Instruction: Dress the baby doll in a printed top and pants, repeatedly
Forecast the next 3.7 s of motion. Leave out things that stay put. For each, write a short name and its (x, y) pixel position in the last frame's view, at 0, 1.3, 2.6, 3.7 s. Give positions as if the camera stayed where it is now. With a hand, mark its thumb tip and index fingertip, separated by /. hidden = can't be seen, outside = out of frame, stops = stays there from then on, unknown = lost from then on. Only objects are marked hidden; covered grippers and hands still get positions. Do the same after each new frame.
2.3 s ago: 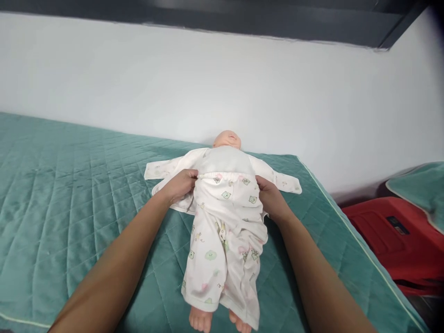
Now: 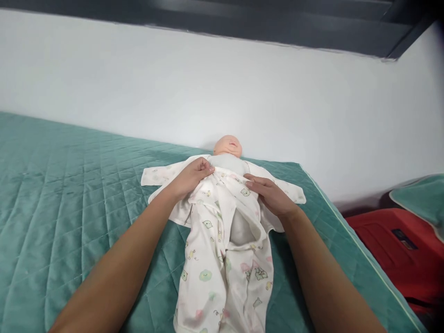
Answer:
left hand: (215, 167)/(207, 171) (205, 183)/(201, 189) (197, 192)/(200, 189) (202, 192)/(205, 191)
right hand: (245, 182)/(251, 191) (252, 187)/(253, 189) (253, 195)/(253, 196) (251, 191)/(251, 194)

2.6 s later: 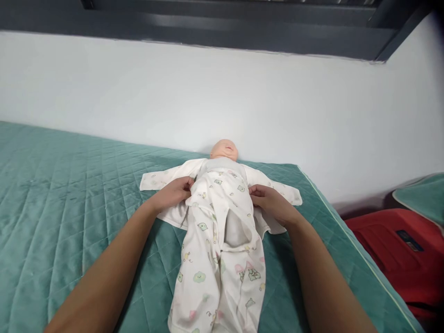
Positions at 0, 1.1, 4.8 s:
right hand: (247, 197)/(248, 198) (247, 193)/(246, 196) (236, 194)/(231, 188)

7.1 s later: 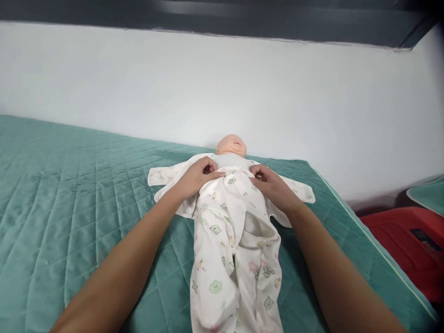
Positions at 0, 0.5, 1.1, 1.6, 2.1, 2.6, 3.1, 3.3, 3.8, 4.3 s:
white printed baby pants: (233, 247) (234, 243) (229, 230) (230, 230) (228, 225) (228, 229) stops
left hand: (224, 172)/(214, 172) (225, 166)/(215, 172) (221, 158)/(216, 163) (213, 161)/(210, 165) (212, 156)/(211, 158) (214, 168)/(217, 164) (192, 184)/(196, 178) (195, 258)/(203, 247) outside outside
right hand: (249, 178)/(252, 177) (248, 173)/(252, 180) (244, 161)/(247, 168) (247, 165)/(250, 174) (248, 160)/(251, 168) (249, 163)/(240, 159) (264, 186)/(258, 172) (269, 235)/(264, 209) outside/(220, 325) outside

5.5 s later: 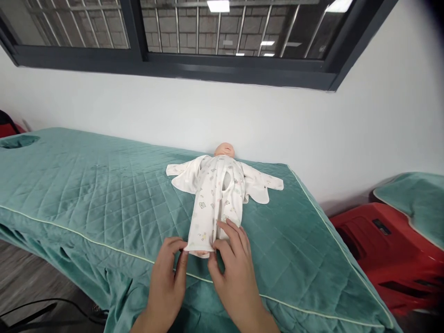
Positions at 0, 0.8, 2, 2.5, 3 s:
left hand: (185, 249)/(189, 245) (215, 237)/(223, 232) (200, 178)/(202, 174) (207, 163)/(212, 163) (203, 172)/(207, 173)
right hand: (217, 248)/(209, 249) (236, 245)/(232, 240) (250, 196)/(246, 193) (235, 163)/(233, 158) (243, 169)/(241, 168)

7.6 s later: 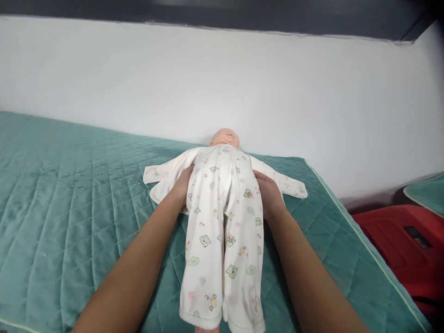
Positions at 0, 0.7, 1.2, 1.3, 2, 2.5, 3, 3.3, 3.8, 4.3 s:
white printed baby pants: (223, 222) (223, 229) (220, 242) stops
white printed baby top: (176, 172) (176, 172) (176, 172) (176, 172) (175, 177) (175, 178) (179, 180) (181, 180) (194, 177) (196, 178)
left hand: (205, 169)/(208, 173) (201, 195)/(205, 186) (207, 223)/(212, 215) (206, 219)/(209, 214) (185, 224)/(194, 220) (175, 220)/(181, 227) (158, 204)/(154, 197) (158, 196)/(148, 195) (156, 195)/(155, 194) (155, 194)/(155, 192)
right hand: (247, 175)/(240, 169) (249, 188)/(243, 182) (247, 224)/(236, 220) (248, 221)/(238, 220) (254, 233)/(250, 233) (256, 226)/(260, 242) (280, 215)/(286, 210) (279, 214)/(285, 217) (233, 222)/(242, 226) (252, 187)/(247, 182)

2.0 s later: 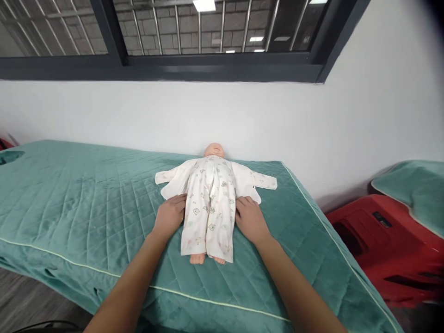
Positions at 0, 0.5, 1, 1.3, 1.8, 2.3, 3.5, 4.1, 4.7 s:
white printed baby top: (179, 179) (179, 180) (182, 183) (184, 183) (193, 180) (195, 180) (199, 180) (201, 180) (217, 187)
left hand: (187, 204)/(193, 204) (180, 203)/(184, 208) (167, 196)/(165, 191) (167, 190)/(160, 191) (166, 189)/(165, 190) (165, 189)/(165, 189) (165, 189)/(165, 188) (169, 179)/(172, 184) (205, 168)/(209, 171)
right hand: (234, 209)/(232, 210) (236, 205)/(239, 216) (255, 199)/(260, 196) (254, 198)/(260, 202) (216, 195)/(220, 196) (226, 173)/(225, 173) (232, 205)/(230, 206) (227, 172)/(225, 174) (219, 153)/(218, 155)

